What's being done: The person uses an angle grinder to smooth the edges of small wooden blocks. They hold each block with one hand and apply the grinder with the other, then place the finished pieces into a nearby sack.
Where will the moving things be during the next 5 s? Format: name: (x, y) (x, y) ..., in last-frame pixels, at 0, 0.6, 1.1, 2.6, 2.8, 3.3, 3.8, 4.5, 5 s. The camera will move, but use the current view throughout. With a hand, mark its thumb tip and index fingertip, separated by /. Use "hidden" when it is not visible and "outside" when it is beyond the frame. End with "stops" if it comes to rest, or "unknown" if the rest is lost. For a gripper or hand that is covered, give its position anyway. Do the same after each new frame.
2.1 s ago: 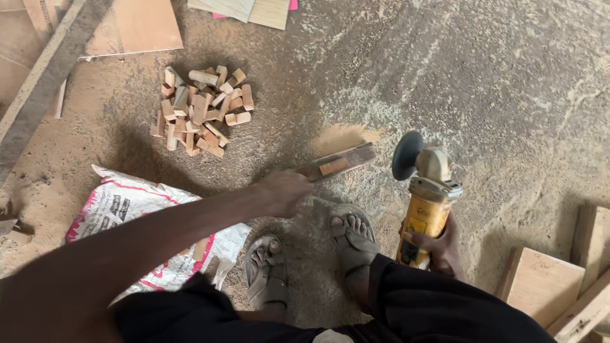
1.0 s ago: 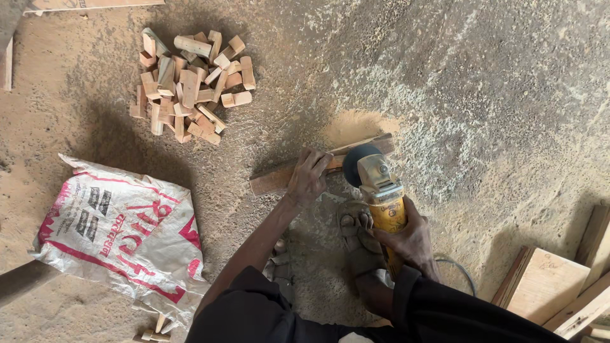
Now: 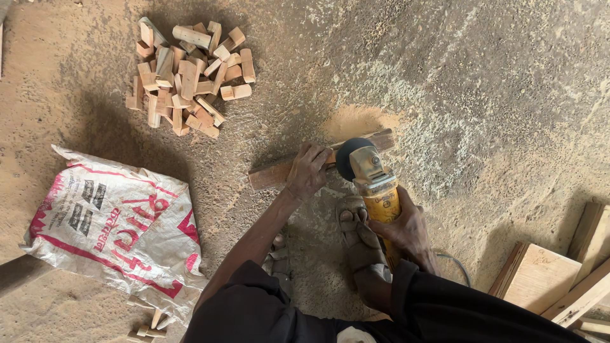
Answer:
yellow angle grinder: (377, 192) (376, 186) (378, 184) (378, 193) (378, 193) (375, 186) (391, 192) (400, 202) (394, 205)
left hand: (322, 162)/(332, 145) (324, 167)/(332, 144) (321, 163)/(331, 145) (320, 164)/(330, 147) (320, 163)/(330, 147) (324, 169)/(327, 147) (319, 165)/(329, 149) (319, 168)/(325, 162) (317, 172)/(322, 157)
right hand: (370, 223)/(386, 194) (368, 215)/(384, 185) (369, 215)/(385, 183) (368, 222)/(384, 195) (367, 221)/(384, 194) (366, 215)/(383, 185) (378, 223)/(397, 194) (385, 231)/(401, 207) (379, 236)/(394, 207)

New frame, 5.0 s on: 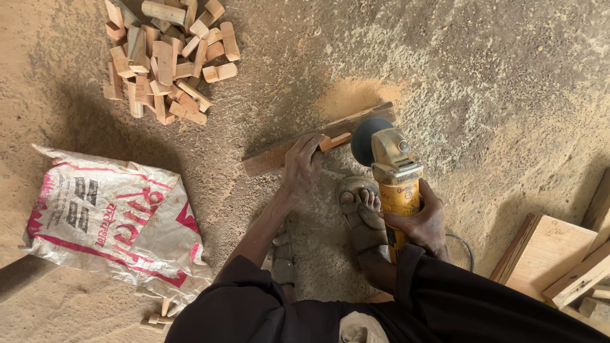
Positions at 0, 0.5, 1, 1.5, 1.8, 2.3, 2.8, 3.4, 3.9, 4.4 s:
yellow angle grinder: (397, 182) (395, 180) (389, 179) (387, 177) (384, 180) (399, 178) (408, 179) (401, 184) (399, 181) (397, 177)
right hand: (382, 215)/(398, 184) (385, 215)/(397, 181) (378, 214)/(391, 181) (378, 212)/(389, 179) (378, 216)/(388, 184) (389, 213)/(404, 179) (395, 213)/(409, 183) (389, 218)/(401, 187) (388, 215)/(399, 185) (387, 213)/(399, 181)

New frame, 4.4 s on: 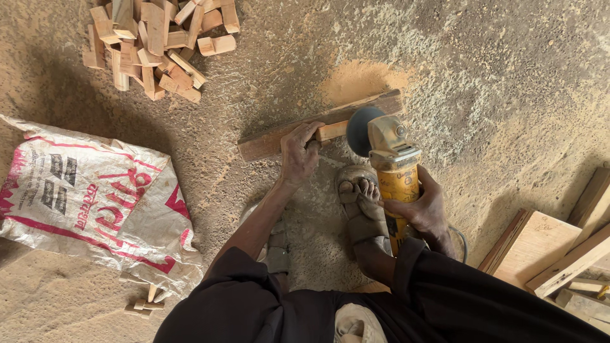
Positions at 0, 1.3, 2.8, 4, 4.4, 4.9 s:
yellow angle grinder: (395, 168) (378, 171) (393, 168) (402, 167) (395, 172) (382, 170)
right hand: (383, 203)/(396, 171) (369, 209)/(381, 174) (380, 202)/(394, 168) (386, 201)/(402, 168) (382, 207)/(395, 175) (374, 207)/(383, 170)

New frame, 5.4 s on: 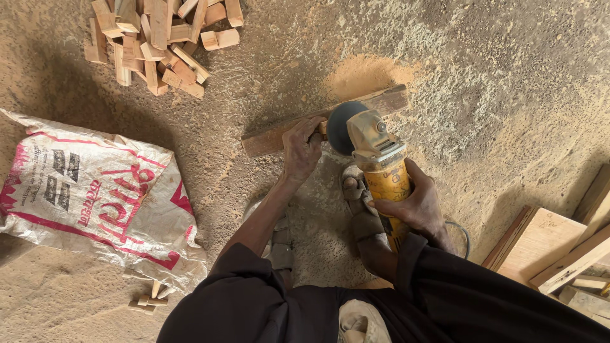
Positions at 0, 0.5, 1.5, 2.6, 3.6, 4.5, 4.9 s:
yellow angle grinder: (382, 166) (379, 165) (395, 159) (384, 165) (385, 167) (397, 165) (394, 167)
left hand: (316, 134)/(322, 118) (316, 133)/(324, 117) (311, 136)/(317, 117) (309, 143)/(307, 121) (309, 138)/(315, 119) stops
right hand: (374, 205)/(387, 167) (372, 203)/(383, 166) (381, 196)/(396, 161) (375, 203)/(389, 164) (377, 205)/(387, 167) (391, 204)/(396, 167) (388, 207)/(393, 169)

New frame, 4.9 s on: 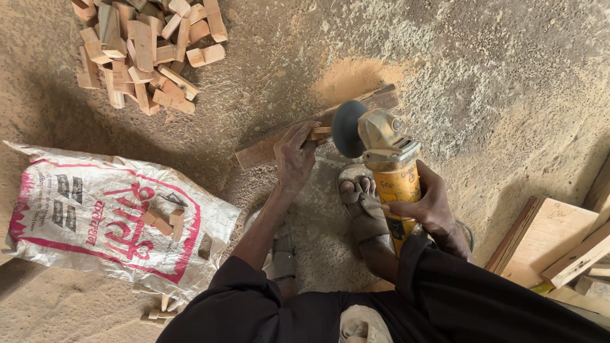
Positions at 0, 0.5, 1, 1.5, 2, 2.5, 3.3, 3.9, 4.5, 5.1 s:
yellow angle grinder: (393, 167) (396, 165) (398, 164) (394, 165) (387, 170) (382, 170) (375, 158) (384, 164) (400, 167) (385, 171)
left hand: (311, 139)/(313, 121) (327, 138)/(329, 125) (320, 144)/(323, 120) (321, 140)/(323, 123) (311, 148)/(319, 122) (313, 147)/(320, 121) (309, 144)/(318, 122) (310, 148)/(316, 122) (303, 133)/(320, 125) (313, 134)/(315, 121)
right hand: (389, 208)/(392, 168) (393, 205)/(395, 166) (397, 202)/(397, 167) (385, 201)/(399, 168) (380, 203)/(394, 165) (374, 203)/(390, 164) (371, 189)/(387, 147) (376, 200)/(390, 166) (386, 203)/(402, 174) (377, 206)/(389, 173)

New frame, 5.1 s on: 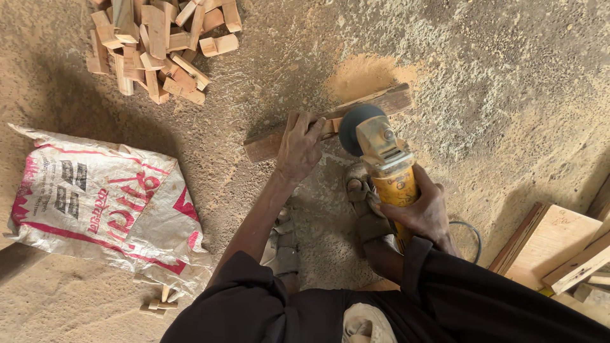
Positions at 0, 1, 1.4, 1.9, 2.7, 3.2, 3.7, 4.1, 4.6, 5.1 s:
yellow angle grinder: (391, 171) (393, 163) (404, 165) (395, 170) (389, 165) (407, 167) (392, 168) (396, 165) (396, 162) (407, 166)
right hand: (382, 205)/(395, 173) (383, 199)/(400, 163) (389, 201)/(408, 168) (383, 207)/(402, 170) (380, 199)/(396, 159) (392, 203)/(409, 170) (382, 205)/(397, 170) (383, 202)/(402, 164) (385, 199)/(402, 163) (393, 203)/(409, 167)

